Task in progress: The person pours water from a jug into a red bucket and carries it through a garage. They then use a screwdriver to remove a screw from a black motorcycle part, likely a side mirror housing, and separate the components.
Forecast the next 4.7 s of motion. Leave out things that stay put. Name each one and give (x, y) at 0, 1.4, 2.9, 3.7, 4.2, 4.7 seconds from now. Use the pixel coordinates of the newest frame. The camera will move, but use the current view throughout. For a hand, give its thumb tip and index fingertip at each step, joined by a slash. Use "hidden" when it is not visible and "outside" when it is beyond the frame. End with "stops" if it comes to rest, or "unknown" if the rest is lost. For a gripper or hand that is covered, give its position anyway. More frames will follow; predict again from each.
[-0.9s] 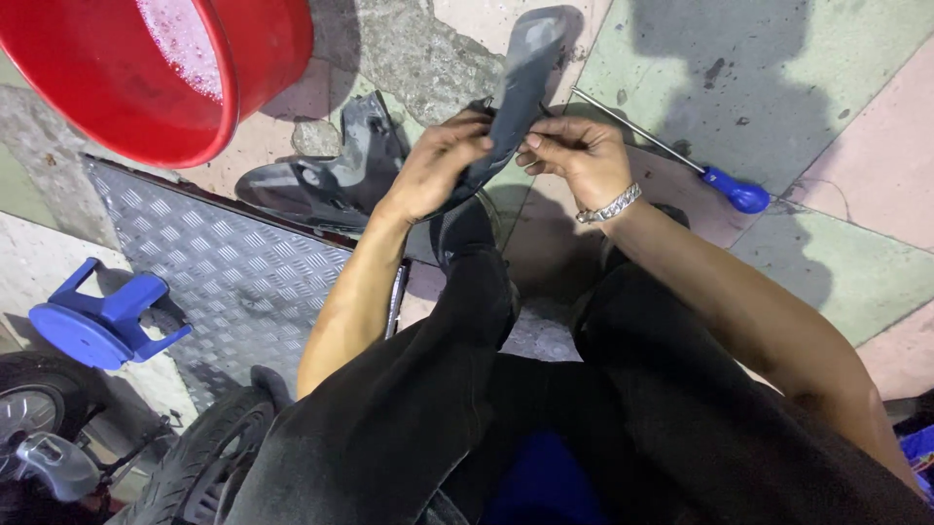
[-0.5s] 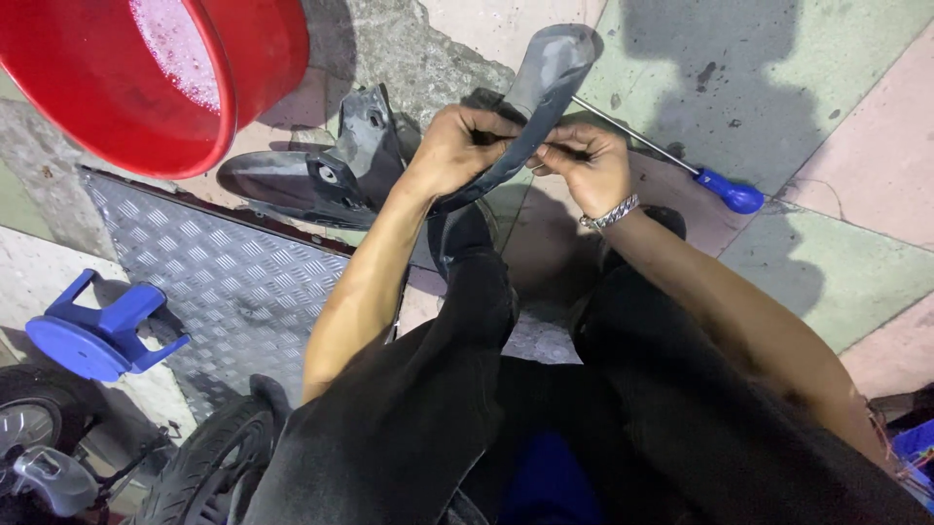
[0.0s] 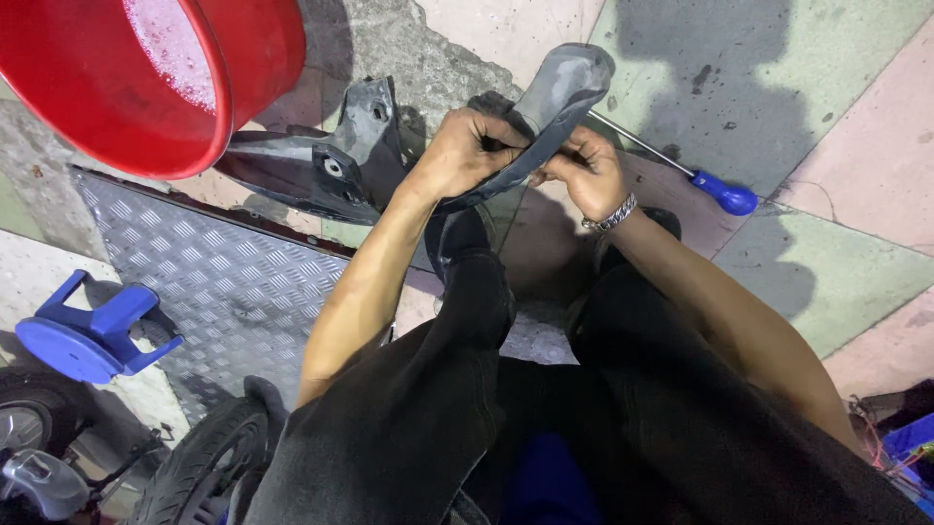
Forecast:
small metal screw: hidden (573, 183) (576, 159) (585, 199) (594, 181) (586, 183)
left hand: (524, 161)/(527, 151) (467, 151)/(490, 92) (482, 111)/(490, 94) (572, 195)/(570, 189) (581, 192)/(589, 169) (576, 188)/(579, 160)
right hand: (540, 163)/(541, 141) (584, 182)/(564, 171) (590, 167)/(578, 157) (600, 206)/(597, 194) (604, 195)/(614, 186) (598, 188)/(597, 174)

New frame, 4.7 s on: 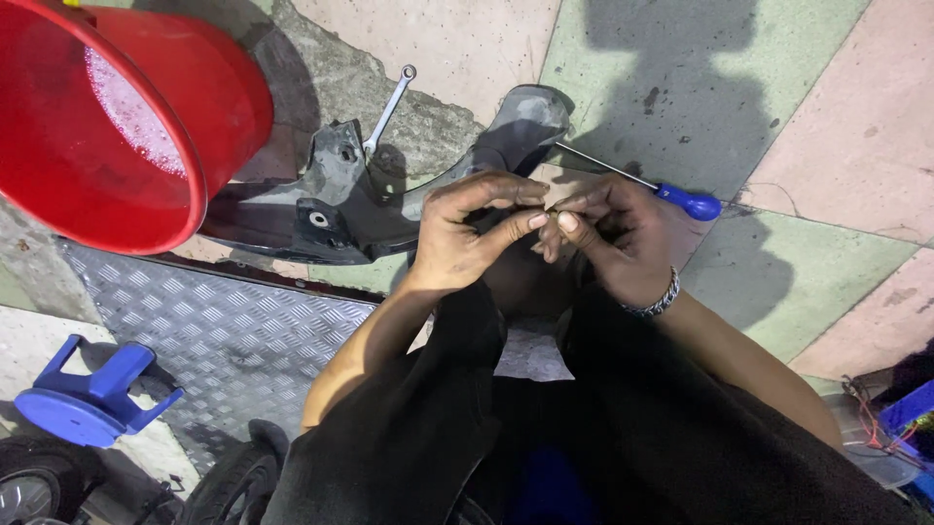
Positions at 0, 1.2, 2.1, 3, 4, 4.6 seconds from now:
black motorcycle fender: (355, 222) (355, 222) (355, 222) (355, 222) (435, 252) (412, 241)
black plastic mud flap: (525, 121) (525, 121) (525, 121) (525, 121) (787, 70) (885, 127)
small metal screw: (550, 213) (557, 218) outside hidden hidden hidden
left hand: (541, 220)/(540, 195) (550, 239)/(552, 222) outside (591, 187)/(567, 133) (522, 267)/(523, 251) (505, 257)/(502, 240)
right hand: (563, 216)/(561, 203) (565, 231)/(579, 223) (925, 402)/outside (761, 262)/(786, 230) (744, 104)/(772, 73) (846, 152)/outside

